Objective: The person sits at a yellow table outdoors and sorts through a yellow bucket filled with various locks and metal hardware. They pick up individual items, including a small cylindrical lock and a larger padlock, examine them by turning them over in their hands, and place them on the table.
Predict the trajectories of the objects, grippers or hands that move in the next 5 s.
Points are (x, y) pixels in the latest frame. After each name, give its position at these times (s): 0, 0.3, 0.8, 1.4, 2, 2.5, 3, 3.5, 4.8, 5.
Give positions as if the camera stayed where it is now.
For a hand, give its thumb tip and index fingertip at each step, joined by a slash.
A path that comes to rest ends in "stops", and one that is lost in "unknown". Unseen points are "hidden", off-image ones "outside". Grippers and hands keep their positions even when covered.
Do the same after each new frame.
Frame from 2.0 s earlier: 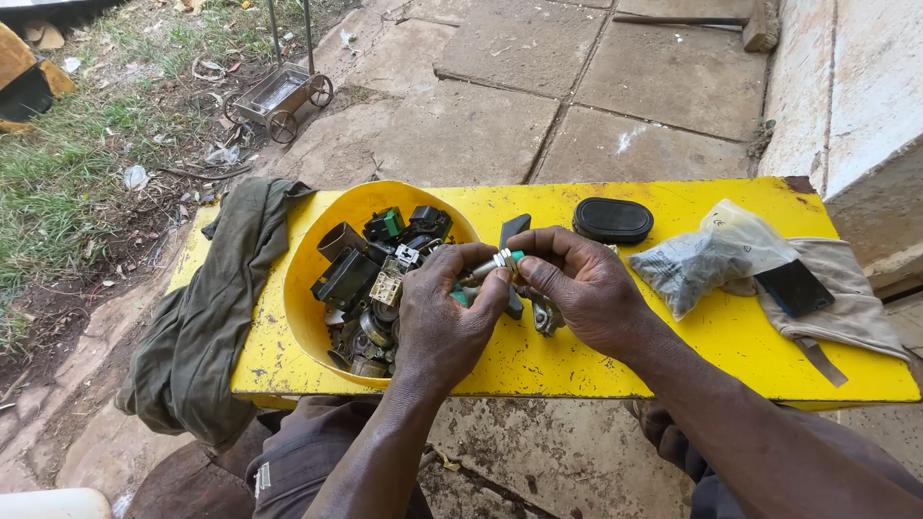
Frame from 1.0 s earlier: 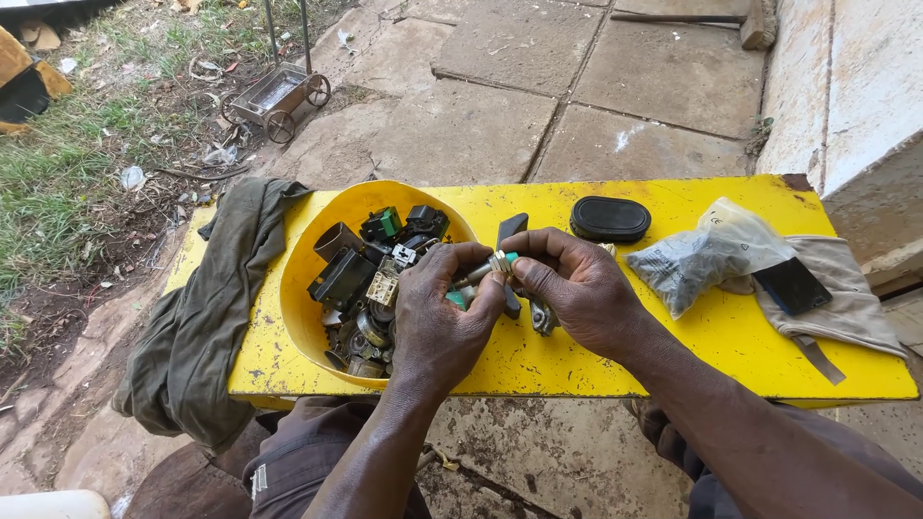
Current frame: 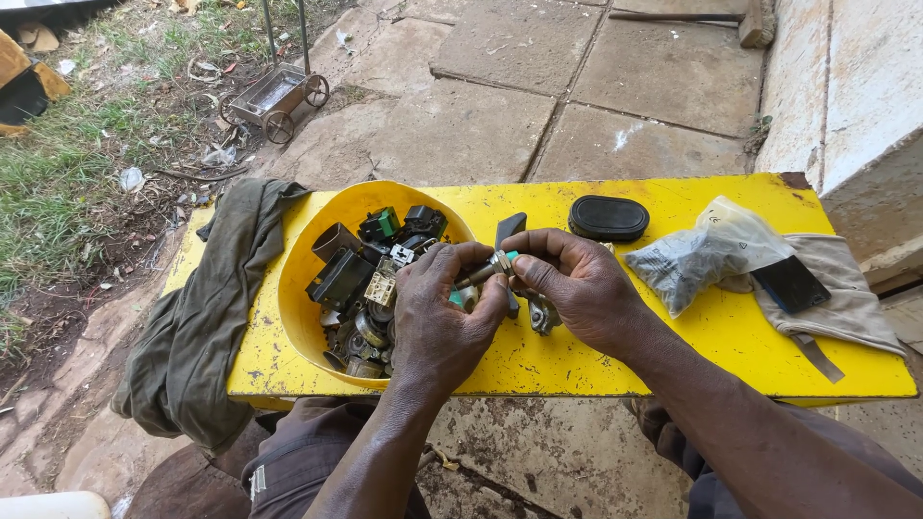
left hand: (500, 277)/(491, 255) (501, 279)/(492, 252) (501, 285)/(494, 254) (498, 273)/(490, 257) (495, 281)/(489, 260) (499, 285)/(492, 249) (494, 280)/(495, 255) (499, 283)/(491, 252) (502, 275)/(491, 234) (507, 276)/(496, 237)

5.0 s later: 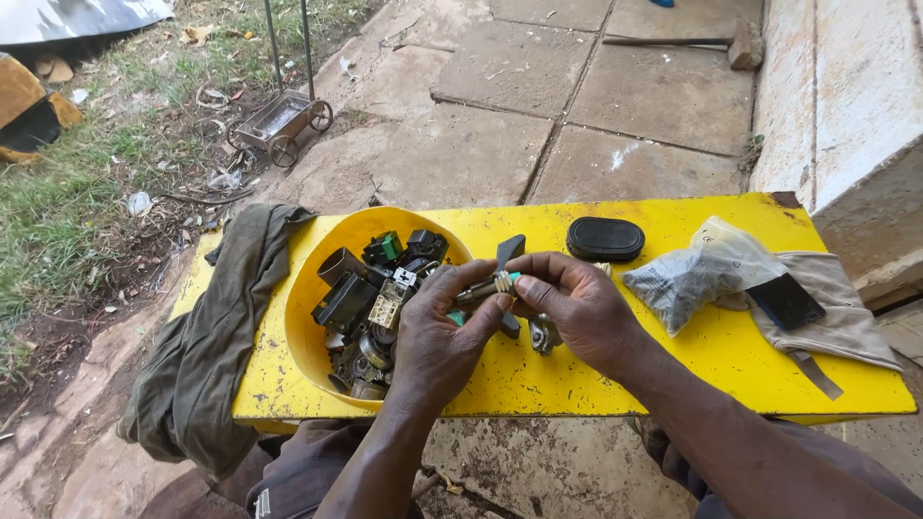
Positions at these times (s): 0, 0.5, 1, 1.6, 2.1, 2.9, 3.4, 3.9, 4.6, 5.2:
small metal cylinder with green cap: (495, 284) (495, 302) (526, 430) outside outside outside stops
left hand: (505, 295)/(494, 258) (508, 315)/(505, 285) (537, 453)/(542, 416) outside/(567, 515) outside outside/(561, 507) outside/(567, 510) outside/(568, 515) outside/(560, 502) outside/(561, 507)
right hand: (521, 278)/(508, 266) (522, 294)/(509, 281) (558, 426)/(541, 404) outside/(570, 491) outside/(568, 510) outside/(562, 487) (584, 510)/(567, 489) (584, 502)/(571, 483) outside/(565, 488) outside/(564, 492)

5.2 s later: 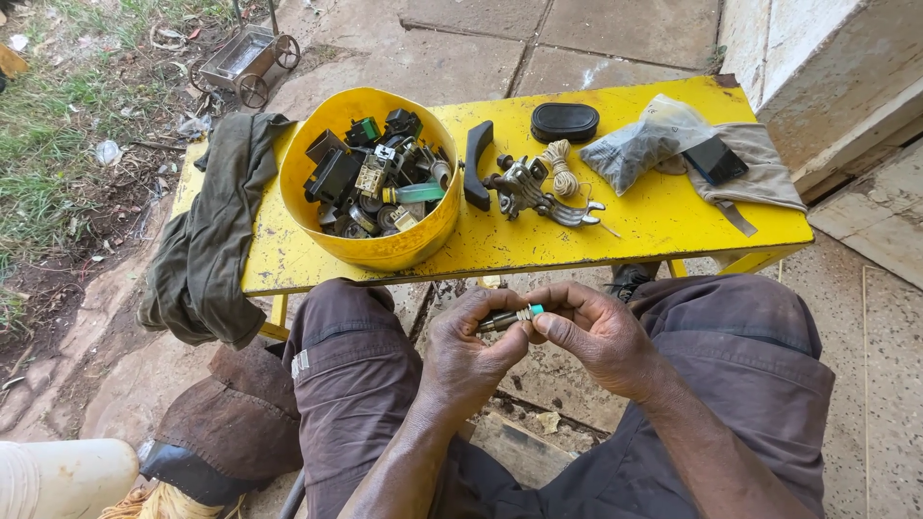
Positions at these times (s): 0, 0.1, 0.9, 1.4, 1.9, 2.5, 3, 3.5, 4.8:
left hand: (526, 323)/(522, 298) (526, 323)/(523, 300) (521, 321)/(518, 300) (516, 321)/(511, 300) (524, 318)/(518, 285) (524, 318)/(515, 287) (521, 319)/(515, 297) (525, 318)/(520, 303) (499, 302)/(509, 291)
right hand: (539, 319)/(526, 299) (538, 319)/(525, 299) (528, 318)/(515, 289) (529, 319)/(519, 302) (539, 318)/(524, 291) (542, 310)/(527, 288) (540, 314)/(524, 293) (544, 314)/(525, 295) (543, 308)/(529, 280)

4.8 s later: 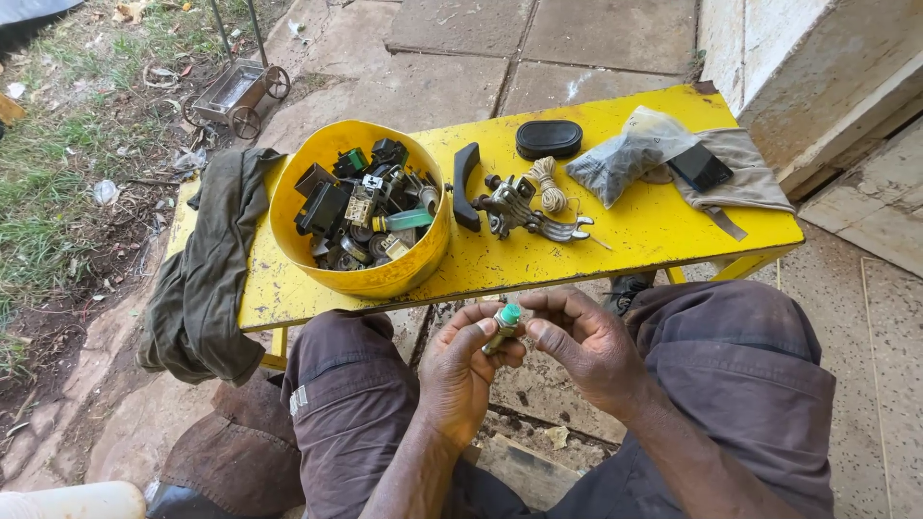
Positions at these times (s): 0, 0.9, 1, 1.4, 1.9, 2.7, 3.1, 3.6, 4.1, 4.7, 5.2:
small metal cylinder with green cap: (505, 324) (515, 311) (514, 307) (511, 311) (510, 314) (510, 315) (507, 322) (505, 329) (501, 332) (503, 318) (506, 318)
left hand: (492, 323)/(501, 311) (488, 315)/(510, 301) (490, 318)/(508, 296) (510, 328)/(504, 298) (516, 327)/(510, 300) (513, 326)/(514, 311) (524, 334)/(519, 310) (513, 339)/(513, 320) (514, 342)/(516, 323) (513, 331)/(502, 292) (516, 331)/(502, 291)
right hand: (535, 327)/(520, 299) (546, 315)/(527, 297) (550, 313)/(531, 297) (546, 314)/(529, 300) (543, 314)/(530, 310) (532, 325)/(519, 303) (532, 322)/(519, 303) (531, 333)/(522, 315) (531, 332)/(526, 320) (541, 314)/(528, 313) (541, 317)/(521, 303)

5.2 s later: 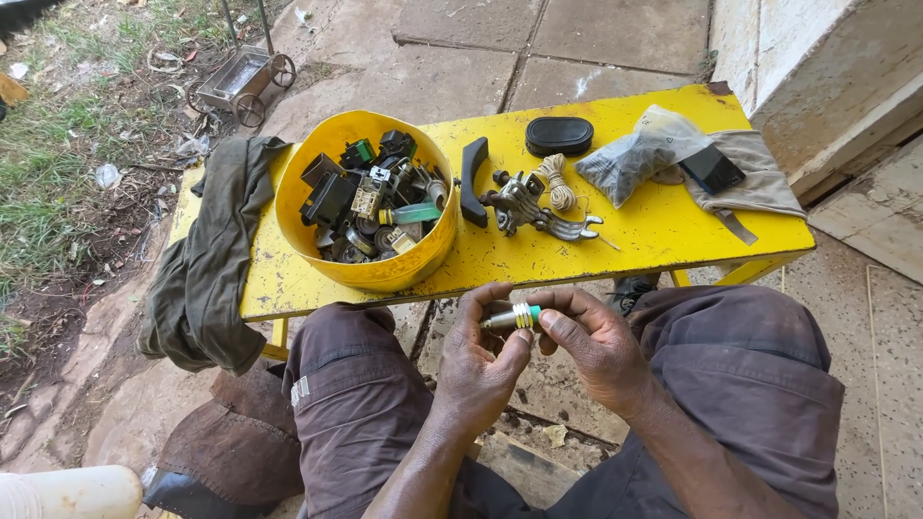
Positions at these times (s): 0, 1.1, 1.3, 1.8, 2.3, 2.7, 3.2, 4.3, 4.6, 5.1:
small metal cylinder with green cap: (513, 317) (529, 306) (530, 306) (532, 305) (534, 308) (533, 314) (520, 315) stops
left hand: (524, 331)/(511, 289) (534, 321)/(530, 290) (539, 325)/(526, 295) (543, 327)/(528, 299) (543, 324)/(530, 306) (546, 327)/(530, 307) (537, 322)/(521, 306) (534, 326)/(524, 299) (532, 325)/(524, 296) (539, 326)/(531, 300)
right hand: (550, 317)/(529, 303) (551, 311)/(540, 285) (549, 313)/(538, 286) (548, 313)/(537, 285) (546, 319)/(532, 288) (550, 321)/(528, 289) (551, 311)/(538, 286) (547, 313)/(534, 298) stops

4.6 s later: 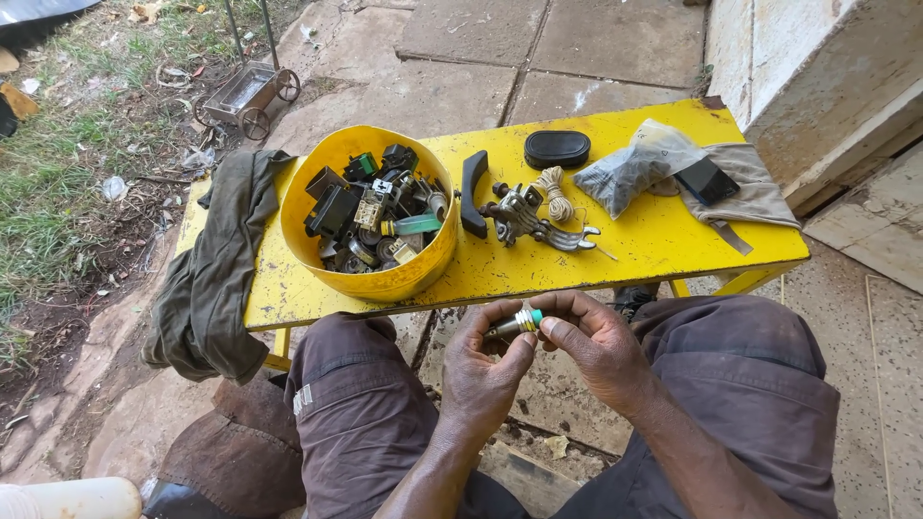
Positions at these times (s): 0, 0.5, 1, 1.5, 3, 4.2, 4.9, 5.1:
left hand: (530, 333)/(523, 304) (536, 334)/(529, 308) (526, 331)/(525, 309) (524, 332)/(514, 300) (507, 322)/(528, 313) (533, 338)/(525, 312) (541, 348)/(539, 320) (544, 348)/(533, 311)
right hand: (545, 323)/(530, 305) (547, 323)/(531, 306) (544, 325)/(529, 312) (545, 321)/(531, 312) (541, 323)/(530, 311) (543, 322)/(532, 321) (549, 314)/(557, 357) (551, 312)/(559, 352)

